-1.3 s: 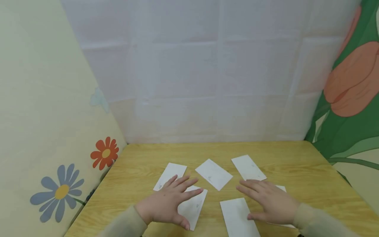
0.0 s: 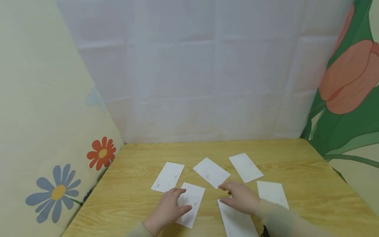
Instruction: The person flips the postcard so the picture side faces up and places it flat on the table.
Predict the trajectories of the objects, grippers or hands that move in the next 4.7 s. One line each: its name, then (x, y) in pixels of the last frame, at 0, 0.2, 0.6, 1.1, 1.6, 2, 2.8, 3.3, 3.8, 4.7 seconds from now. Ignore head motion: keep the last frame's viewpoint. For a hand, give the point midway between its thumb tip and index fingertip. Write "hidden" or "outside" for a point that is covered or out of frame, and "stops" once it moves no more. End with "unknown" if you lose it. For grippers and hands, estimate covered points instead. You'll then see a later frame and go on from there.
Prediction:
white postcard with dark calligraphy: (189, 204) (189, 204) (189, 205) (190, 205) (190, 204) (190, 204) (191, 203) (190, 202) (190, 203) (188, 186)
left hand: (177, 197) (175, 196) (172, 194) (173, 193) (174, 194) (173, 195) (174, 195) (175, 195) (168, 192) (164, 185)
right hand: (206, 192) (203, 191) (195, 190) (193, 187) (192, 188) (192, 189) (190, 189) (187, 190) (188, 193) (188, 182)

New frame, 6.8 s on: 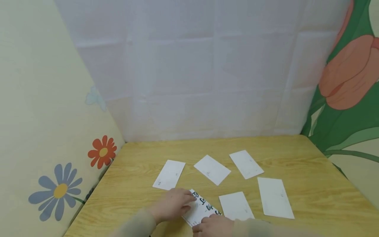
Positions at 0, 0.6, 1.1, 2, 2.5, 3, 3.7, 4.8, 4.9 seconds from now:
white postcard with dark calligraphy: (200, 211) (195, 210) (195, 208) (190, 205) (189, 202) stops
navy blue postcard with white back: (237, 210) (237, 210) (237, 210) (237, 210) (237, 210) (237, 210) (252, 219) (247, 219) (246, 217)
left hand: (182, 204) (171, 210) (173, 231) (178, 223) (177, 220) (193, 204) (207, 201) (208, 200) (207, 198)
right hand: outside (194, 224) (196, 208) (192, 199) (217, 196) (226, 198) (231, 194) stops

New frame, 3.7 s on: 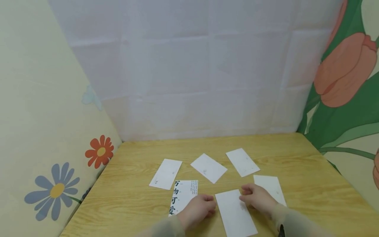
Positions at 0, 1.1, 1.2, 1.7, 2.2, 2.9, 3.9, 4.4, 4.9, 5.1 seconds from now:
navy blue postcard with white back: (236, 213) (231, 213) (230, 211) (228, 202) (224, 186) (221, 205) (222, 216) (221, 213) (218, 209) (217, 209)
left hand: (203, 199) (204, 197) (203, 196) (201, 189) (192, 177) (192, 188) (197, 191) (179, 203) (180, 210) (179, 211)
right hand: (227, 191) (226, 193) (226, 193) (224, 192) (221, 182) (209, 218) (215, 221) (208, 219) (201, 215) (199, 214)

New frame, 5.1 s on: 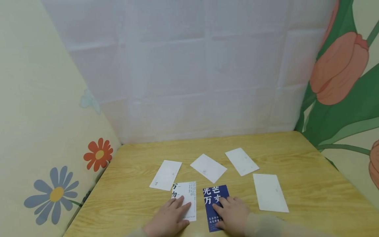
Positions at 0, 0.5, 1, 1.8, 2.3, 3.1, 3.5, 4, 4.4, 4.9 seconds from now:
navy blue postcard with white back: (218, 208) (212, 206) (211, 204) (211, 200) stops
dark green postcard with white back: (270, 192) (270, 192) (270, 192) (270, 192) (270, 193) (261, 196) (255, 197) stops
right hand: (200, 214) (193, 212) (195, 205) (237, 187) (255, 181) (250, 184) stops

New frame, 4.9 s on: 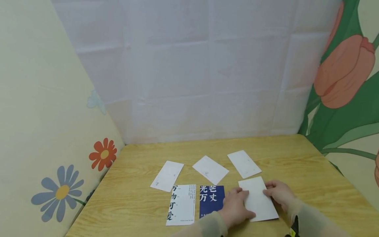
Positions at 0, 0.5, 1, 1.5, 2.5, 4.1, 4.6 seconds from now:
dark green postcard with white back: (258, 199) (257, 196) (255, 184) (253, 184) (254, 204) stops
left hand: (240, 200) (232, 193) (228, 176) (228, 183) (233, 206) (238, 204) (238, 207)
right hand: (250, 187) (250, 183) (250, 174) (252, 185) (248, 203) unknown

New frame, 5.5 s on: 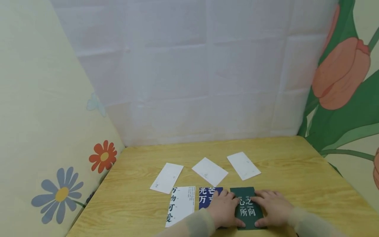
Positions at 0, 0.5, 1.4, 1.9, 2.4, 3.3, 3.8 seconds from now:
left hand: (231, 210) (230, 204) (225, 173) (230, 175) (232, 179) (231, 181) (230, 171)
right hand: (239, 209) (237, 196) (237, 166) (240, 165) (240, 166) (242, 167) (241, 159)

